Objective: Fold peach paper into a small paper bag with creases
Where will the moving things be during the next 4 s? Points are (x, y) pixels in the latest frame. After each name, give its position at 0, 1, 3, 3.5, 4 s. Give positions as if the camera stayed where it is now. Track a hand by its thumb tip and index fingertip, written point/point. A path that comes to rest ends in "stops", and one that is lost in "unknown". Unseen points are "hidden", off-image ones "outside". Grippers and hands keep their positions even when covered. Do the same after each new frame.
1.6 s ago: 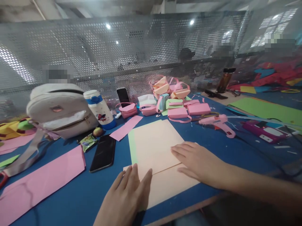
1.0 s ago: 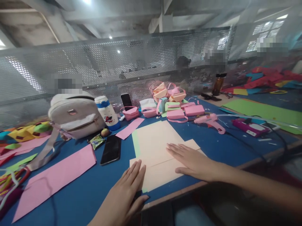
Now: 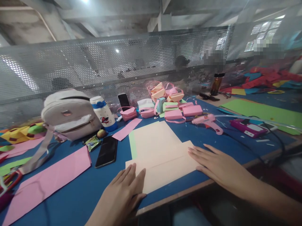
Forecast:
left hand: (141, 191)/(144, 170) (135, 190)/(143, 172) (156, 131)/(161, 134) (150, 142)/(155, 145) (136, 146)/(142, 149)
right hand: (195, 167)/(185, 154) (188, 165)/(179, 148) unknown

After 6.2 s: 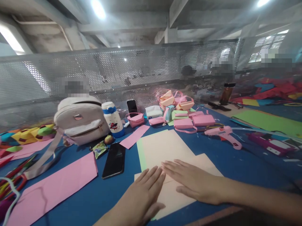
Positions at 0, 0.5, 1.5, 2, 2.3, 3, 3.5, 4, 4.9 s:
folded peach paper sheet: (176, 183) (175, 185) (174, 181) (174, 180) (174, 181) (177, 184) (176, 184) (178, 184) (176, 169)
left hand: (165, 205)/(172, 177) (145, 130)/(148, 122) (141, 113)/(139, 108) (144, 110)/(142, 106) (148, 114)/(146, 109) (165, 222)/(172, 181) (151, 212)/(159, 185) (137, 193)/(143, 193) (153, 149)/(151, 150)
right hand: (176, 191)/(160, 171) (181, 170)/(172, 167) (183, 169)/(173, 168) (183, 169)/(173, 168) (184, 169)/(173, 168) (190, 201)/(172, 168) (206, 196)/(186, 169) (211, 171)/(200, 163) (179, 170)/(177, 167)

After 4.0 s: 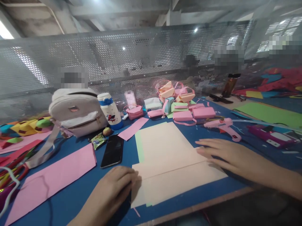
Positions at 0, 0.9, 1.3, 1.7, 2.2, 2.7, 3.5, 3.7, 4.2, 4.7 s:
folded peach paper sheet: (174, 174) (172, 161) (166, 156) (164, 154) (165, 142) (159, 132) (159, 146) (160, 150) (163, 152) (168, 150)
left hand: (133, 182)/(139, 181) (150, 140)/(148, 142) (142, 131)/(137, 133) (130, 130)/(128, 129) (163, 138)/(162, 139) (147, 130)/(150, 133) (153, 139)/(155, 133) (153, 143)/(157, 137) (160, 164)/(164, 155) (152, 156)/(159, 155)
right hand: (208, 162)/(197, 154) (175, 161)/(173, 158) (178, 164)/(179, 160) (198, 165)/(200, 163) (180, 159)/(172, 148) (181, 143)/(167, 140) (166, 134)/(162, 129) (166, 137)/(163, 137) (173, 138)/(164, 137) (170, 135)/(159, 133)

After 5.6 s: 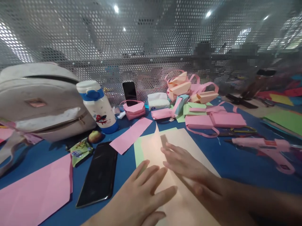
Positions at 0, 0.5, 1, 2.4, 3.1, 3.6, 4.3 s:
folded peach paper sheet: (178, 183) (183, 182) (187, 190) (187, 196) (182, 194) (182, 196) (186, 198)
left hand: (165, 215)/(176, 190) (166, 220)/(178, 190) (163, 215)/(178, 192) (167, 200)/(176, 179) (161, 199)/(172, 189) (162, 200)/(173, 189) (168, 211)/(180, 189)
right hand: (196, 197)/(166, 164) (195, 160)/(174, 141) (197, 171)/(169, 144) (175, 168)/(159, 150) (170, 175)/(158, 154) (169, 178)/(159, 154) (168, 175)/(158, 154)

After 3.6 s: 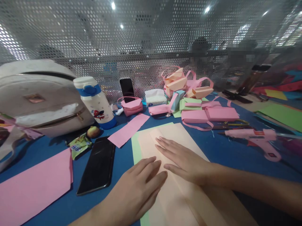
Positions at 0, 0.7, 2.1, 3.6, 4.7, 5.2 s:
folded peach paper sheet: (176, 182) (179, 184) (180, 178) (179, 180) (175, 178) (174, 175)
left hand: (156, 186)/(167, 177) (162, 196)/(173, 176) outside/(178, 183) (170, 219)/(182, 187) (172, 208)/(172, 170) (169, 198)/(167, 161)
right hand: (164, 167)/(155, 146) (163, 165)/(154, 146) (167, 157)/(157, 143) (171, 157)/(158, 143) stops

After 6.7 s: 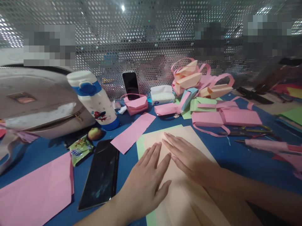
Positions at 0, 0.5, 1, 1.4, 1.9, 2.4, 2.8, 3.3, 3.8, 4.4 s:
right hand: (175, 155)/(162, 140) (174, 155)/(162, 140) (174, 155)/(163, 141) (174, 155)/(162, 141) (174, 155)/(162, 140) (172, 154)/(161, 140) (173, 154)/(161, 140) (174, 153)/(162, 139) (173, 153)/(162, 140) (199, 181)/(181, 163)

